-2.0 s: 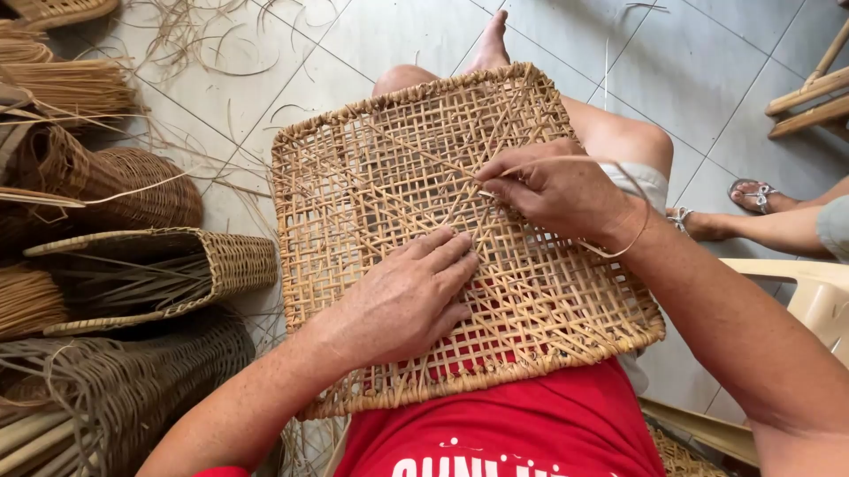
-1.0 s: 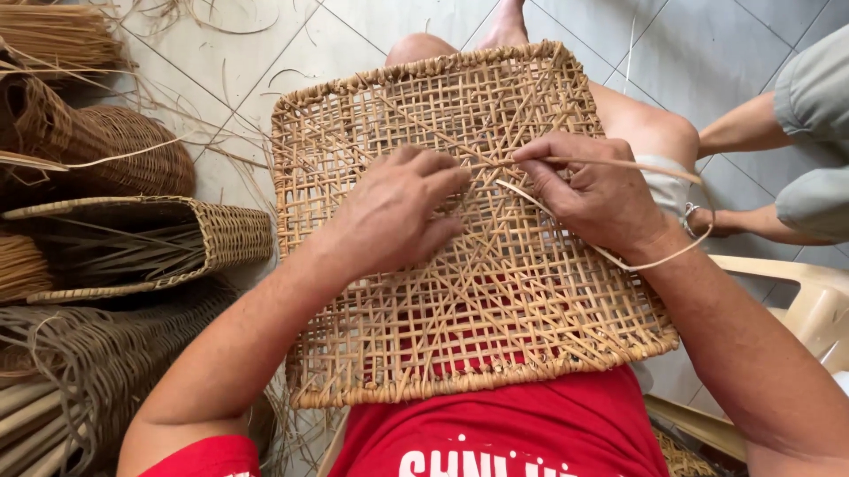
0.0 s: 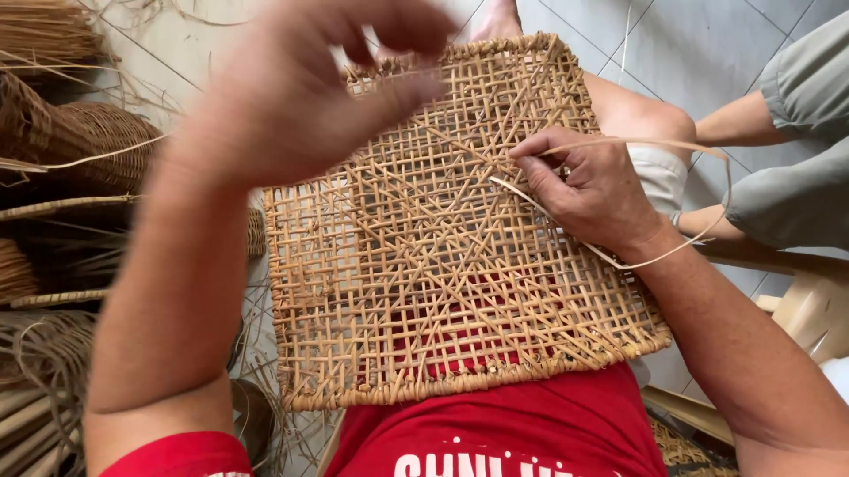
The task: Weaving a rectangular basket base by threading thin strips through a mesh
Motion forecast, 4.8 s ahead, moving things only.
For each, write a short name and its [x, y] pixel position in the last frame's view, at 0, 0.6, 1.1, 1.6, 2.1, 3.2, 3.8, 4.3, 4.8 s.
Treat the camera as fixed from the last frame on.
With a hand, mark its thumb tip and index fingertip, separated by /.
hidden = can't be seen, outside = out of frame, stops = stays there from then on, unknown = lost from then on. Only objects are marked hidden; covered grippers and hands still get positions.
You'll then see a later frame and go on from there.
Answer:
thin rattan weaving strip: [727, 166] [725, 183] [714, 226] [804, 100] [774, 315] [814, 211] [741, 233] [578, 243] [620, 158]
right hand: [520, 160]/[511, 163] [524, 154]/[513, 155] [532, 153]/[517, 158] [565, 125]/[557, 126] [528, 172]/[523, 161] [532, 165]/[528, 158] [529, 168]/[519, 154] [492, 158]/[513, 164] [492, 159]/[488, 160]

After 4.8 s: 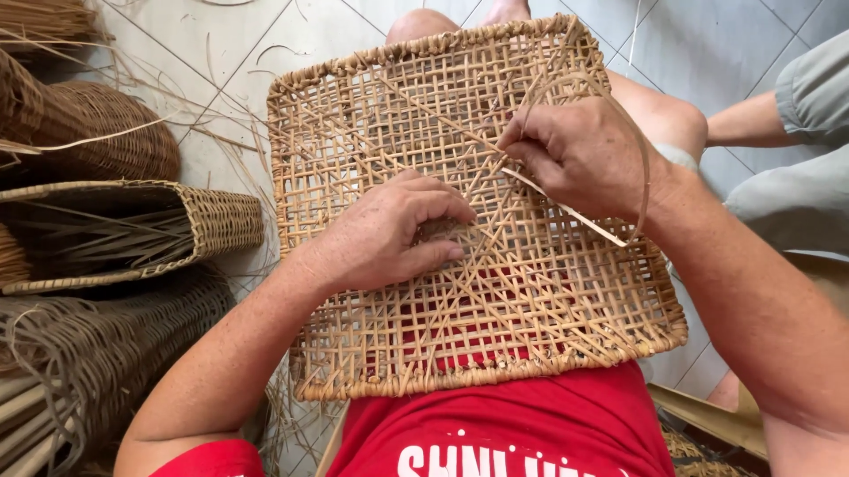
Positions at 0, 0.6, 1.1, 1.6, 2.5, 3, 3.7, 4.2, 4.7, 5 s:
thin rattan weaving strip: [643, 152] [648, 187] [653, 176] [714, 181] outside [841, 218] [708, 201] [640, 255] [633, 263] [629, 269]
left hand: [470, 258]/[472, 223] [475, 250]/[476, 221] [477, 251]/[476, 221] [452, 182]/[471, 155] [520, 197]/[505, 196] [515, 193]/[501, 188] [501, 285]/[507, 218] [468, 192]/[469, 170] [493, 164]/[486, 160] [490, 161]/[484, 157]
right hand: [509, 150]/[505, 150] [526, 147]/[520, 149] [544, 145]/[531, 145] [559, 145]/[550, 141] [549, 162]/[544, 156] [542, 172]/[535, 161] [540, 147]/[531, 141] [519, 150]/[507, 145] [520, 152]/[504, 154] [517, 154]/[501, 155]

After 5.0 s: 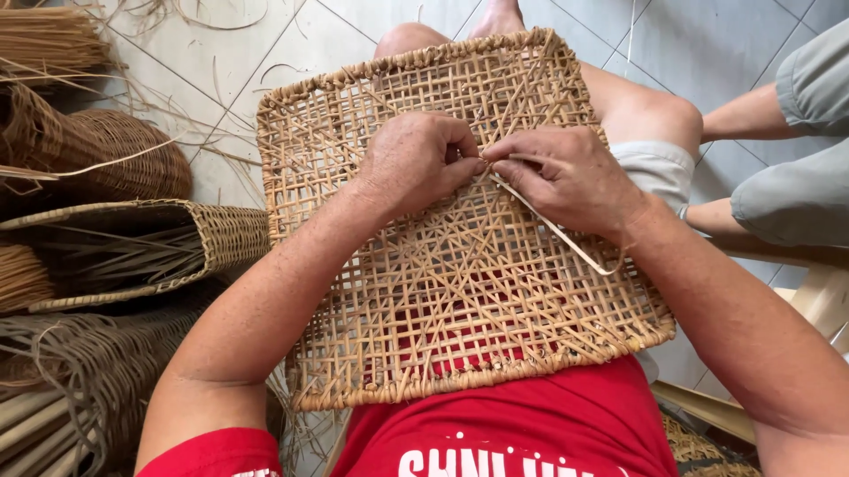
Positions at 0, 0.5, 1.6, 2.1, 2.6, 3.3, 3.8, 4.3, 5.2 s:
thin rattan weaving strip: [616, 265] [484, 201] [616, 201] [564, 243] [750, 173] [790, 258] [793, 336] [763, 331] [582, 343]
left hand: [477, 166]/[471, 162] [475, 162]/[467, 163] [446, 240]/[445, 212] [456, 223]/[457, 179] [453, 182]/[460, 155] [495, 183]/[497, 184] [492, 180]/[489, 182] [477, 174]/[483, 155] [460, 250]/[461, 228]
right hand: [499, 158]/[484, 160] [473, 155]/[459, 139] [503, 156]/[498, 159] [502, 153]/[498, 148] [561, 129]/[560, 131] [548, 146]/[542, 137] [529, 162]/[530, 154] [531, 162]/[528, 152] [499, 191]/[483, 186]

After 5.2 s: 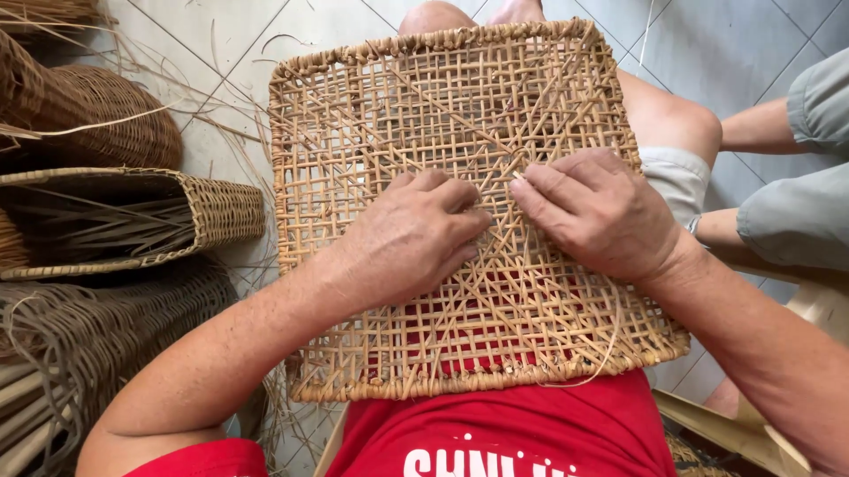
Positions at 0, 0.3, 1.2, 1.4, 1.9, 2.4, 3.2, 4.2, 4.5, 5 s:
thin rattan weaving strip: [608, 355] [578, 378] [623, 359] [621, 353] [608, 358] [677, 292] [685, 232] [700, 211] [698, 188] [676, 161]
left hand: [485, 249]/[484, 226] [471, 250]/[486, 212] [479, 273]/[506, 232] [481, 274]/[505, 232] [484, 275]/[506, 232] [481, 275]/[506, 233] [487, 274]/[509, 234] [505, 167]/[492, 165] [498, 161]/[489, 167] [466, 119]/[469, 121]
right hand: [529, 190]/[514, 183] [498, 216]/[492, 205] [546, 201]/[528, 184] [544, 199]/[525, 184] [525, 200]/[508, 194] [532, 167]/[528, 151] [541, 151]/[538, 149] [554, 148]/[545, 148] [552, 147]/[545, 147] [539, 155]/[528, 150]

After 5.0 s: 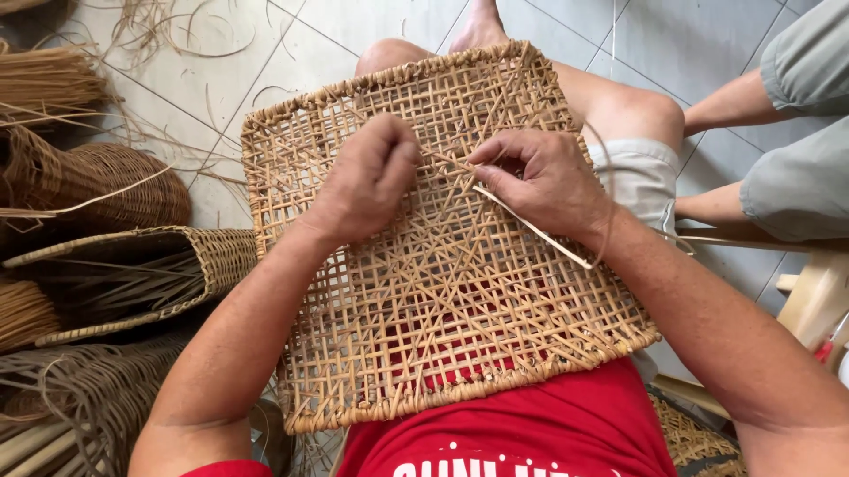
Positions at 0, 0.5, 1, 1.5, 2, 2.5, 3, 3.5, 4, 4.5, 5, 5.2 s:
rectangular woven basket base: [434, 238] [427, 253] [438, 257] [438, 245] [441, 244] [442, 238] [435, 238] [433, 240] [438, 239] [428, 241] stops
thin rattan weaving strip: [604, 159] [342, 131] [348, 110] [392, 82] [362, 86] [372, 78] [376, 84] [281, 61] [384, 138] [298, 113] [340, 204] [306, 201]
left hand: [410, 148]/[414, 150] [161, 22]/[164, 27] [406, 180]/[399, 131] [413, 119]/[431, 140] [378, 111]/[402, 128] [389, 110]/[410, 127] [392, 113]/[414, 128] [284, 72]/[315, 84] [401, 141]/[372, 86] [357, 129]/[372, 116] [413, 148]/[423, 150] [414, 138]/[429, 147]
right hand: [479, 171]/[468, 168] [472, 176]/[469, 165] [490, 224]/[470, 163] [468, 181]/[463, 184] [471, 186]/[466, 184] [481, 167]/[471, 168] [466, 170]/[461, 171] [461, 176]/[466, 176] [497, 196]/[478, 157] [496, 200]/[471, 175] [462, 174]/[455, 176] [464, 180]/[459, 182]

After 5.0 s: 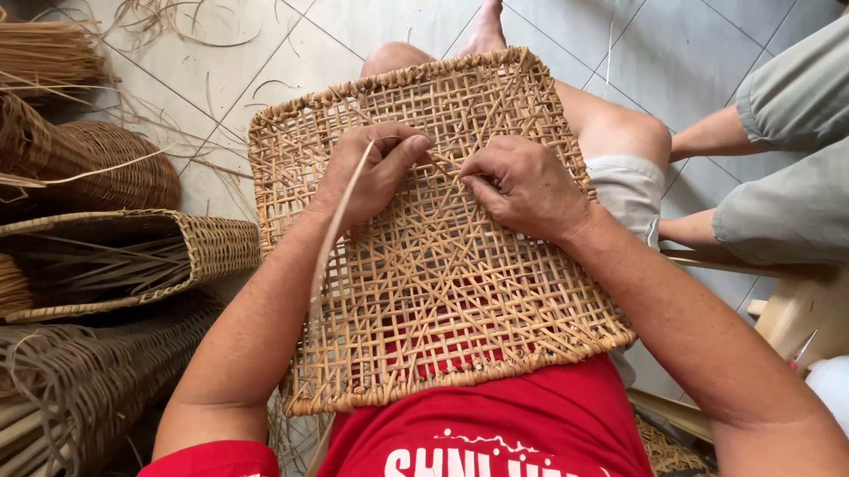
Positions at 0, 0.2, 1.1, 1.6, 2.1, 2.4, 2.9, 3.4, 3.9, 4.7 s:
thin rattan weaving strip: [348, 192] [315, 187] [365, 87] [384, 186] [344, 187] [345, 187] [309, 224] [311, 225] [309, 219] [320, 202]
left hand: [422, 144]/[432, 146] [425, 134]/[437, 144] [412, 132]/[416, 113] [422, 135]/[416, 151] [418, 118]/[405, 132] [415, 130]/[398, 143] [440, 151]/[418, 156] [436, 149]/[414, 160] [436, 149]/[414, 158] [426, 149]/[407, 153]
right hand: [466, 174]/[459, 175] [466, 179]/[462, 181] [483, 186]/[470, 171] [486, 186]/[472, 178] [499, 186]/[484, 181] [492, 190]/[484, 185] [500, 193]/[486, 181] [506, 209]/[485, 192] [513, 218]/[485, 199] [501, 206]/[470, 178]

